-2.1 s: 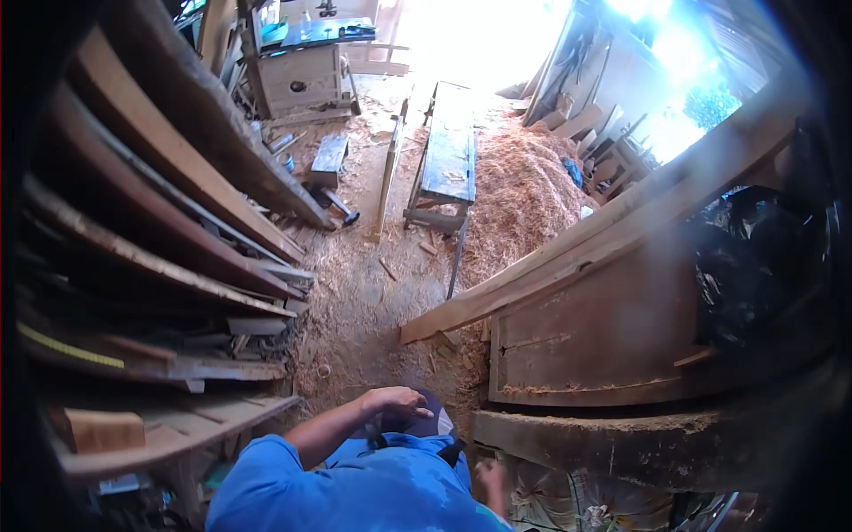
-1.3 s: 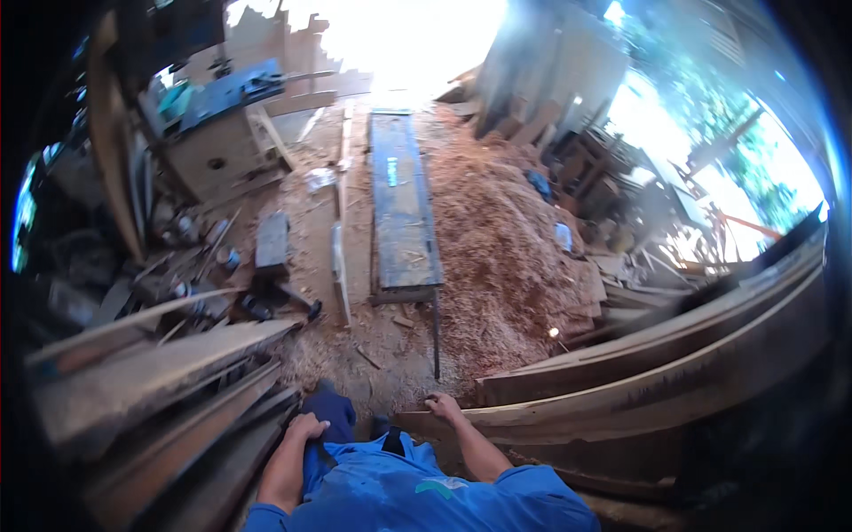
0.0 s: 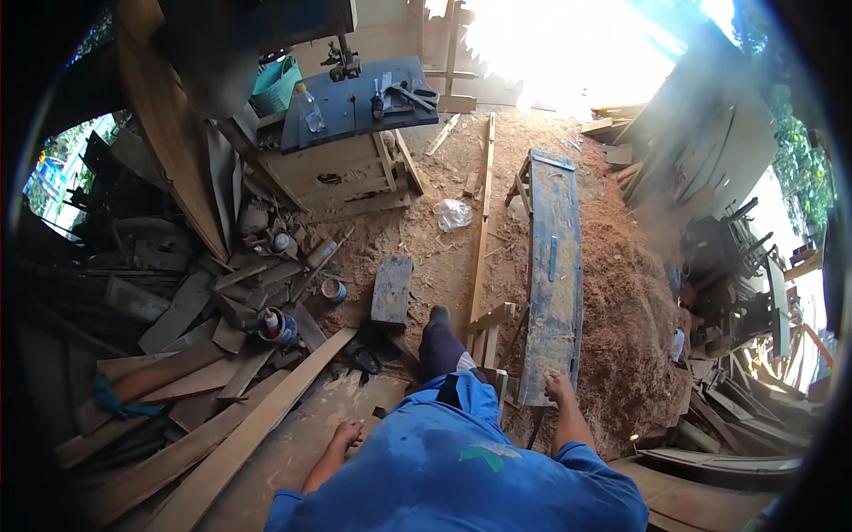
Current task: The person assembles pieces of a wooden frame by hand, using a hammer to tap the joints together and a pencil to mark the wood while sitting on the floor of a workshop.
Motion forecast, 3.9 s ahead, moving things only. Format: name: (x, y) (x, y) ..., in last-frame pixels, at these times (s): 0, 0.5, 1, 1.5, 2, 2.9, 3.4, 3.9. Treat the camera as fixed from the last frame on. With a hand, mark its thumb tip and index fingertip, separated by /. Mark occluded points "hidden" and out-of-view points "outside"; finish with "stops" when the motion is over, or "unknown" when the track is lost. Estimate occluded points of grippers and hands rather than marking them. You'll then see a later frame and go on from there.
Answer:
long wooden rail: (453, 40) (453, 40) (453, 40) (453, 40) (453, 40) (453, 40) (453, 40) (463, 14)
left hand: (367, 419)/(365, 425) (428, 228)/(422, 227) (476, 199)/(469, 203) (486, 110)/(489, 117) (451, 62)/(448, 68) (431, 47)/(435, 54) (404, 78)/(411, 85) (402, 84)/(413, 93)
right hand: (547, 379)/(546, 380) (544, 341)/(541, 345) (524, 261)/(521, 262) (513, 177)/(514, 180) (471, 114)/(471, 119) (484, 65)/(485, 71) outside outside

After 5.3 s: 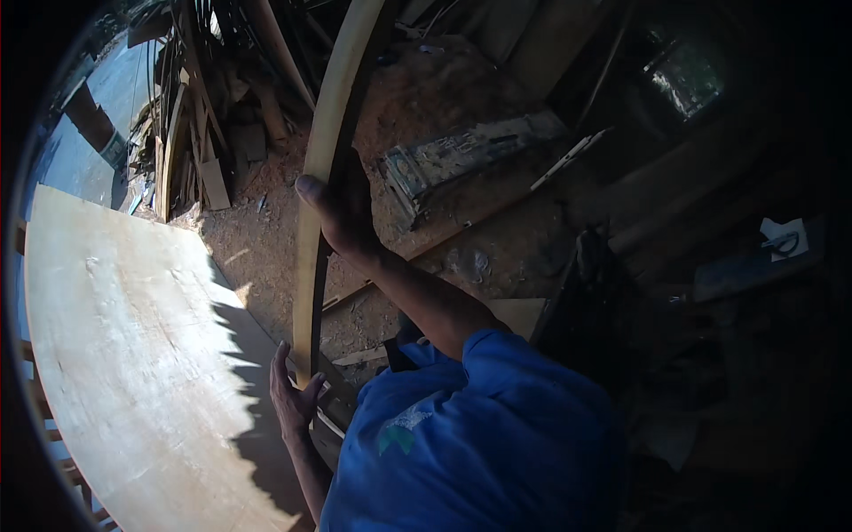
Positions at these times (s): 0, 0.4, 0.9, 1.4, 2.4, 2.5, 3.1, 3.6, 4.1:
long wooden rail: (324, 166) (467, 168) (497, 184) (496, 177) (438, 219) (448, 221) (450, 227) (451, 252) (458, 245)
left hand: (322, 378)/(283, 345) (403, 267)/(391, 245) (427, 243)/(415, 230) (442, 209)/(431, 205) (477, 190)/(466, 190) (483, 190)/(473, 192) (470, 197)/(466, 197) (454, 222)/(456, 219) (449, 239)/(443, 232)
right hand: (303, 184)/(315, 160) (485, 157)/(479, 157) (502, 175)/(498, 179) (500, 159)/(491, 173) (562, 205)/(562, 210) (563, 208)/(562, 211) (574, 181)/(563, 171) (549, 200)/(535, 194) (534, 185)/(526, 179)

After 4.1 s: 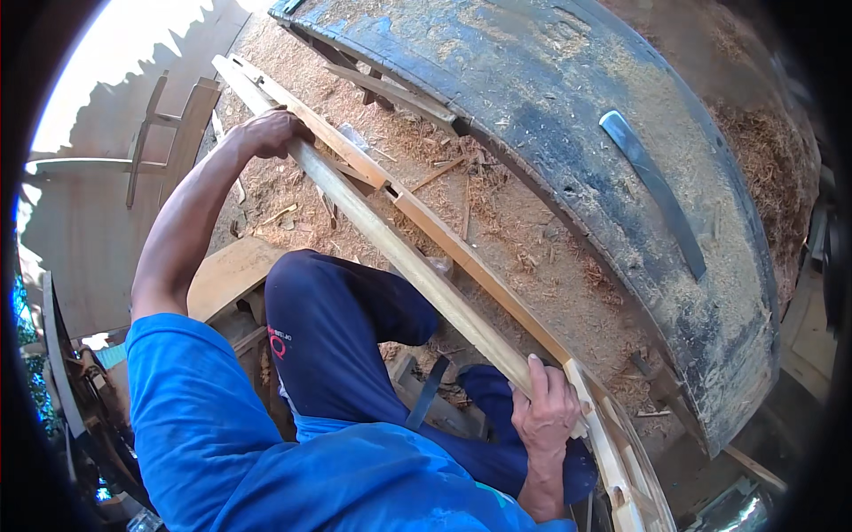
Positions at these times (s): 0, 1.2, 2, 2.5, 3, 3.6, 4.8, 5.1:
long wooden rail: (349, 199) (283, 282) (457, 448) (469, 503) (467, 468) (496, 455) (257, 312) (301, 337)
small sledgehammer with wooden handle: hidden hidden hidden hidden hidden hidden (434, 354) (359, 164)
left hand: (283, 155)/(309, 140) (325, 146)/(346, 128) (408, 242)/(456, 193) (505, 305)/(523, 272) (490, 307)/(498, 280) (484, 314)/(488, 289) (513, 303)/(515, 296) (511, 325)/(529, 297)
right hand: (520, 386)/(535, 359) (559, 377)/(573, 346) (581, 391)/(594, 370) (610, 406)/(614, 401) (607, 518)/(616, 513) (518, 420)/(531, 426) (433, 409)/(457, 359) (353, 246)/(378, 228)

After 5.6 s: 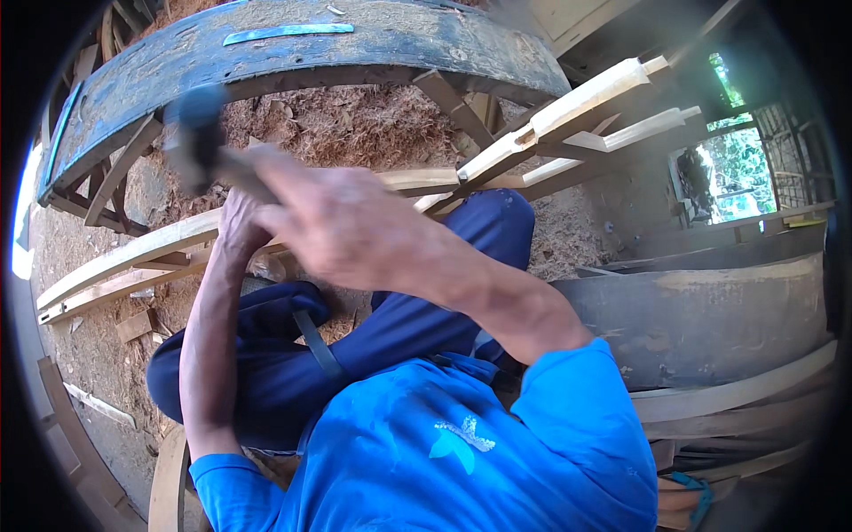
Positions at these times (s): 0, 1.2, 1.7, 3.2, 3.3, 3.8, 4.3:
long wooden rail: (220, 221) (281, 219) (276, 228) (124, 308) (124, 308) (98, 296) (119, 276)
small sledgehammer with wooden handle: (229, 162) (426, 199) (411, 203) (536, 272) (497, 248) (152, 240) (140, 216)
left hand: (290, 197)/(270, 181) (308, 212)/(290, 190) (308, 212)/(289, 189) (217, 214)/(199, 198) (118, 213)/(113, 210) (113, 243)/(112, 235) (113, 246)/(111, 240)
right hand: (268, 220)/(268, 162) (426, 224)/(439, 180) (410, 234)/(425, 187) (533, 285)/(530, 267) (488, 257)/(478, 225) (160, 245)/(151, 222) (149, 233)/(139, 200)

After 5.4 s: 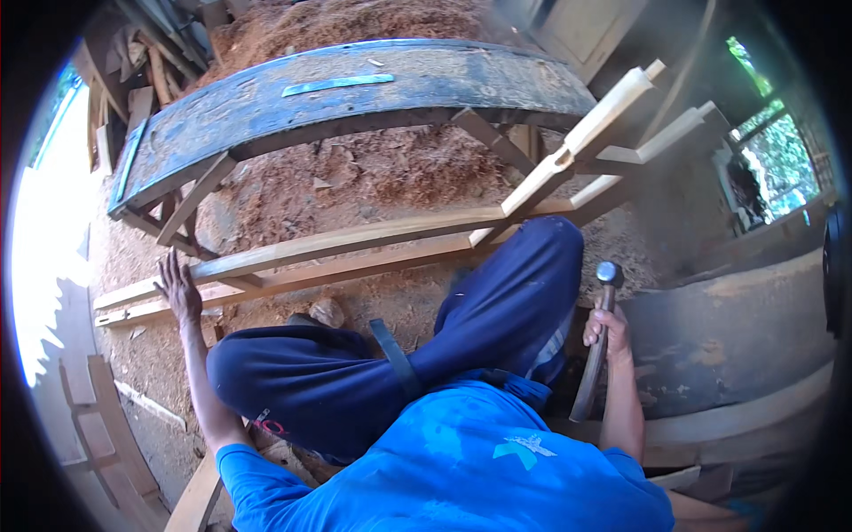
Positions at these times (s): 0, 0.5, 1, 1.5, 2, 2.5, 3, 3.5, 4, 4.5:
long wooden rail: (286, 251) (253, 255) stops
small sledgehammer with wooden handle: (606, 306) hidden hidden hidden hidden (577, 312) (290, 168) (170, 137) (177, 116) (177, 116)
left hand: (184, 266)/(173, 250) (172, 279)/(153, 253) (284, 316)/(261, 311) (324, 294)/(308, 273) (301, 299)/(290, 294) (334, 271)/(314, 255) (359, 294)/(336, 287) (392, 343)/(385, 346) (341, 303)/(342, 310) (283, 247)/(287, 257)
right hand: (599, 312)/(598, 304) (543, 310)/(543, 309) (542, 279)/(545, 278) (570, 232)/(575, 214) (545, 333)/(547, 329) (565, 332)/(563, 323) (335, 184)/(328, 148) (201, 130)/(187, 123) (267, 95)/(248, 90) (500, 163)/(472, 167)

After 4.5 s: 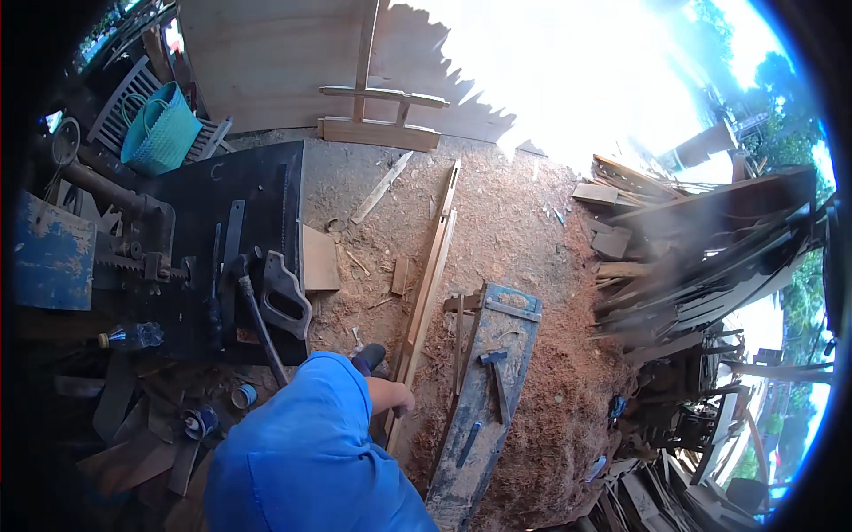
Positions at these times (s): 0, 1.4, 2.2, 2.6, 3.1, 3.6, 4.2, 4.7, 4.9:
wooden frame section with long post and crosspieces: (361, 88) (361, 88) (361, 88) (361, 88) (389, 79) (427, 136) (439, 169) (420, 208) (409, 212)
left hand: (395, 420)/(395, 413) (412, 126)/(404, 131) (331, 127)/(326, 136) (319, 97)/(317, 103) (338, 123)/(342, 128) (365, 133)/(372, 141) (381, 123)/(382, 132) (396, 122)/(398, 129) (404, 118)/(408, 126)
right hand: (388, 489)/(394, 481) (503, 248)/(502, 249) (409, 1)/outside outside outside outside outside (604, 52)/(608, 65) (625, 82)/(628, 94)

